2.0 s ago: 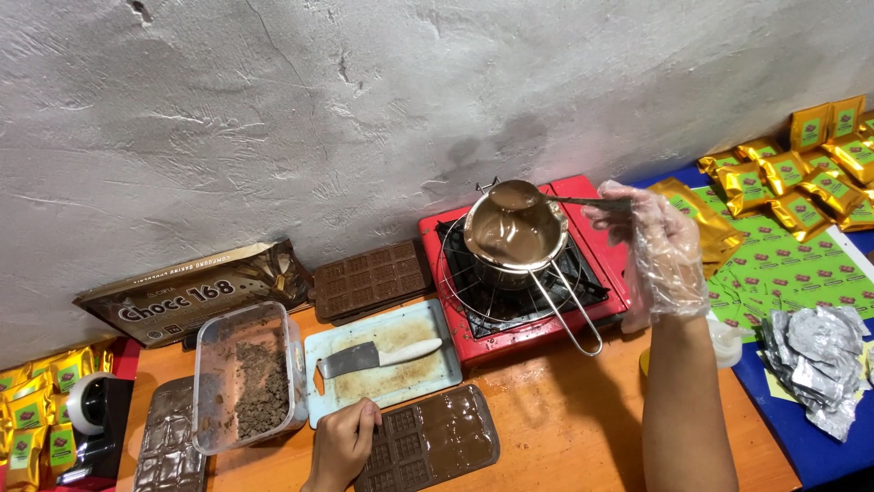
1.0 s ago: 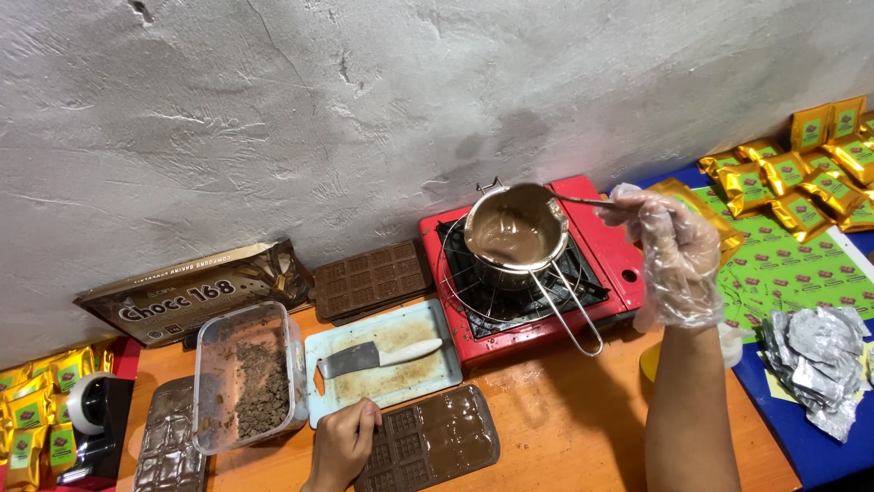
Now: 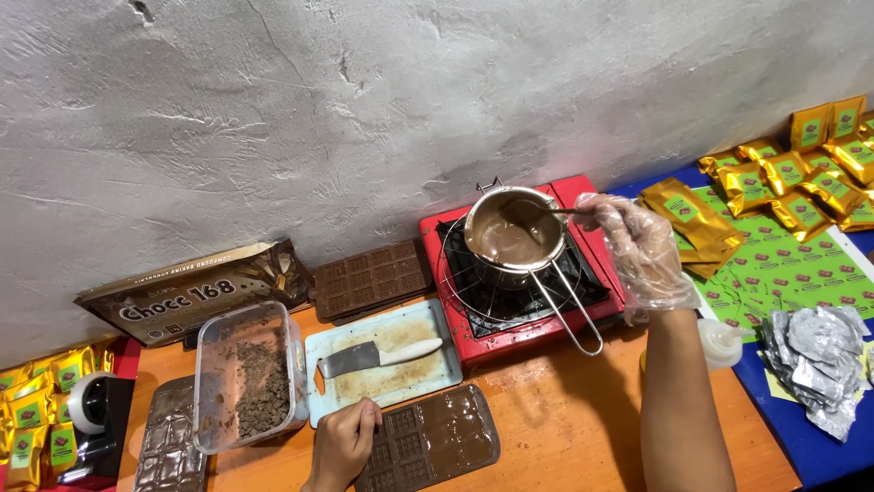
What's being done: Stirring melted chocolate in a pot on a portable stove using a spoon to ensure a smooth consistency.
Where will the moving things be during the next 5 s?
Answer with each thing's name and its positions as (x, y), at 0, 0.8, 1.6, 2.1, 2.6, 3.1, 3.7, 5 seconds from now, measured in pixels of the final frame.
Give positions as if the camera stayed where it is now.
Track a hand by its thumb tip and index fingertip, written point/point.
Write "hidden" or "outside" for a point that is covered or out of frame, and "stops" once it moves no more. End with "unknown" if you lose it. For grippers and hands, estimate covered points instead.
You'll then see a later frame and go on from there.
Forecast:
metal spoon: (549, 212) (554, 230) (565, 178) (541, 239) (550, 221) (544, 222) (551, 223) (563, 192)
right hand: (600, 208)/(580, 205) (598, 209)/(580, 213) (648, 208)/(630, 197) (590, 222)/(570, 226) (602, 210)/(585, 209) (593, 215)/(579, 212) (604, 211)/(591, 210) (643, 196)/(618, 196)

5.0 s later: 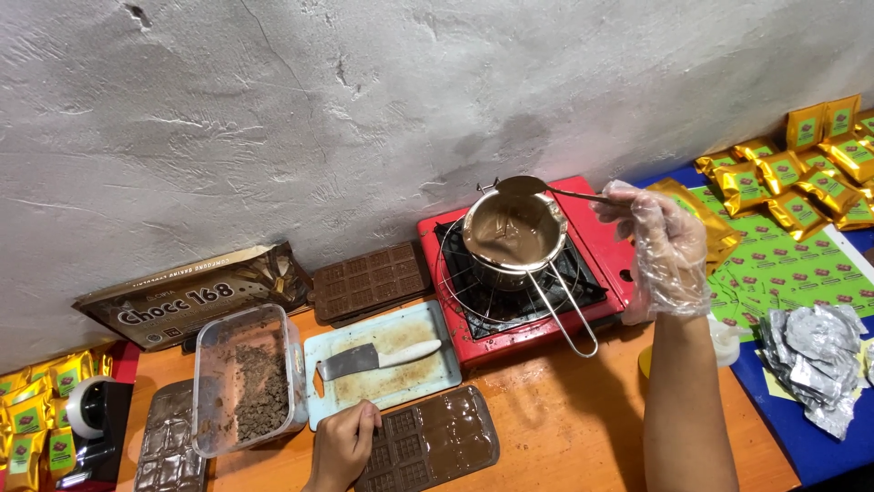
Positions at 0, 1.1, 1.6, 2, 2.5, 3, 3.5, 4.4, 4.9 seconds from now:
metal spoon: (560, 193) (552, 216) (552, 211) (563, 229) (555, 205) (558, 187) (537, 236) (555, 236) (558, 193)
right hand: (640, 196)/(615, 196) (601, 205)/(584, 204) (602, 206)/(584, 204) (606, 202)/(582, 212) (633, 191)/(610, 196) (641, 198)/(618, 199) (586, 226)/(567, 224) (595, 207)/(576, 218) (634, 196)/(609, 191)

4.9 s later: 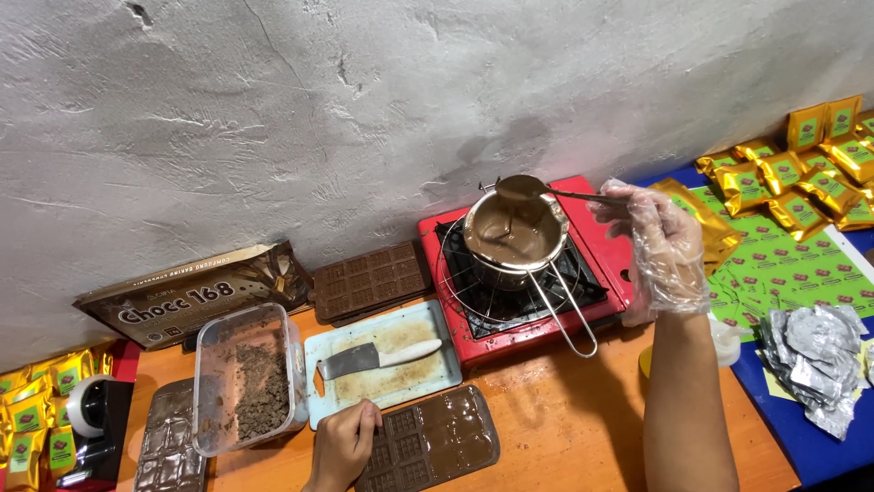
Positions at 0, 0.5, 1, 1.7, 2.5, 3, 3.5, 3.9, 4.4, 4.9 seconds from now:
metal spoon: (560, 193) (562, 208) (558, 212) (552, 222) (553, 187) (546, 231) (550, 211) (548, 211) (549, 213) (554, 225)
right hand: (636, 197)/(611, 191) (630, 200)/(604, 200) (602, 202)/(583, 198) (611, 203)/(593, 205) (624, 207)/(604, 199) (594, 216)/(575, 214) (602, 206)/(583, 199) (596, 218)/(582, 209) (603, 212)/(584, 212) (604, 208)/(588, 210)

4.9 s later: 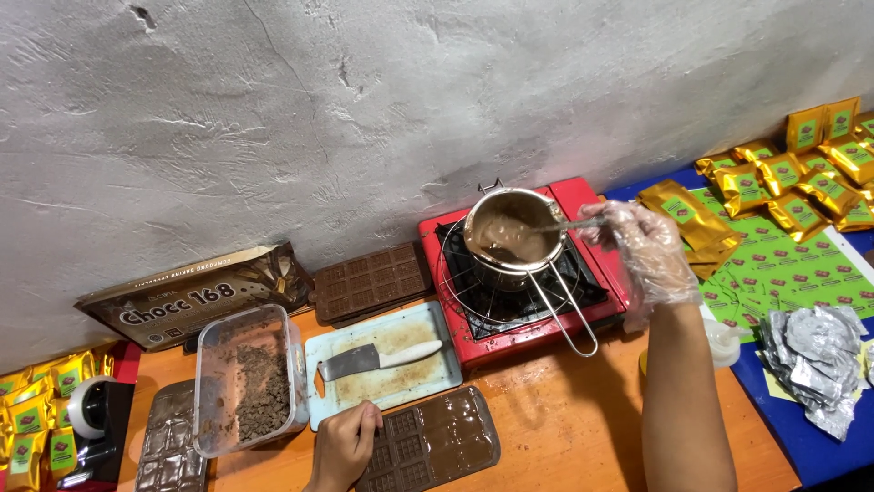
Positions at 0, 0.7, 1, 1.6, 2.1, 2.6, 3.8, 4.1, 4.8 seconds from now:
metal spoon: (554, 227) (556, 186) (542, 222) (542, 226) (529, 238) (556, 233) (549, 217) (542, 224) (552, 243)
right hand: (604, 210)/(588, 211) (635, 215)/(619, 202) (610, 237)/(591, 215) (591, 223)/(575, 217) (580, 232)/(561, 227) (590, 213)/(573, 217) (596, 227)/(577, 213) (591, 231)/(574, 222) (584, 220)/(567, 225)

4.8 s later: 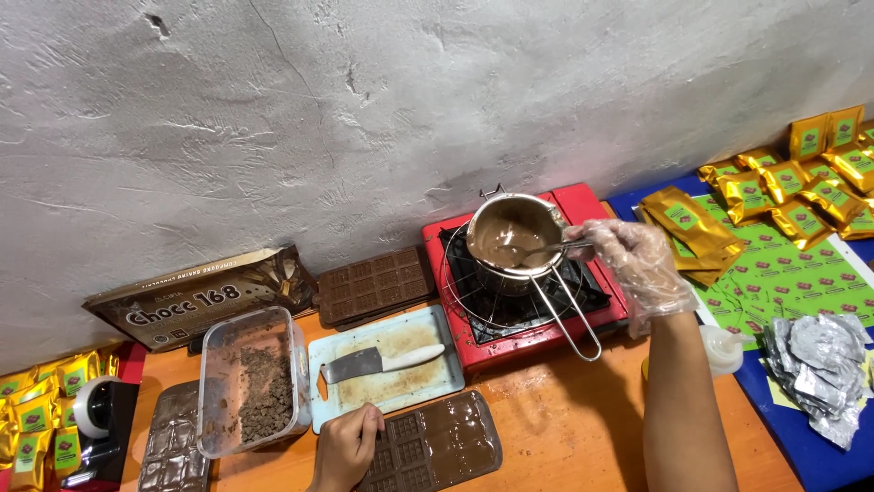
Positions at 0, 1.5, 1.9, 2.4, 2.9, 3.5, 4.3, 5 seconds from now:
metal spoon: (554, 247) (556, 212) (556, 230) (546, 216) (548, 220) (537, 229) (537, 223) (549, 243)
right hand: (587, 224)/(570, 229) (615, 225)/(599, 218) (615, 244)/(602, 224) (595, 230)/(585, 217) (593, 236)/(584, 224) (581, 243)/(571, 230) (582, 236)/(572, 227) (575, 227)/(563, 225)

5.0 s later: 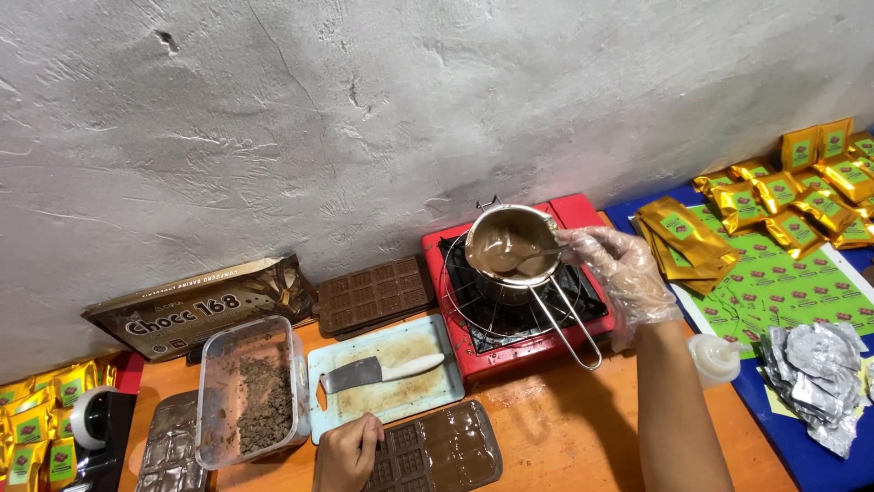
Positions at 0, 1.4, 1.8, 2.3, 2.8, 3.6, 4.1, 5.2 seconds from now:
metal spoon: (546, 253) (554, 223) (551, 230) (535, 248) (552, 239) (559, 282) (524, 268) (518, 272)
left hand: (372, 419)/(379, 441) (372, 419)/(378, 442) (372, 418)/(379, 443) (372, 419)/(379, 442) (376, 412)/(368, 442) (353, 455)/(354, 433) (335, 476)/(329, 454) (333, 479)/(349, 471)
right hand: (571, 237)/(560, 235) (624, 238)/(610, 231) (608, 243)/(589, 228) (578, 249)/(559, 240) (598, 254)/(579, 242) (614, 291)/(595, 270) (545, 275)/(536, 265) (549, 274)/(528, 273)

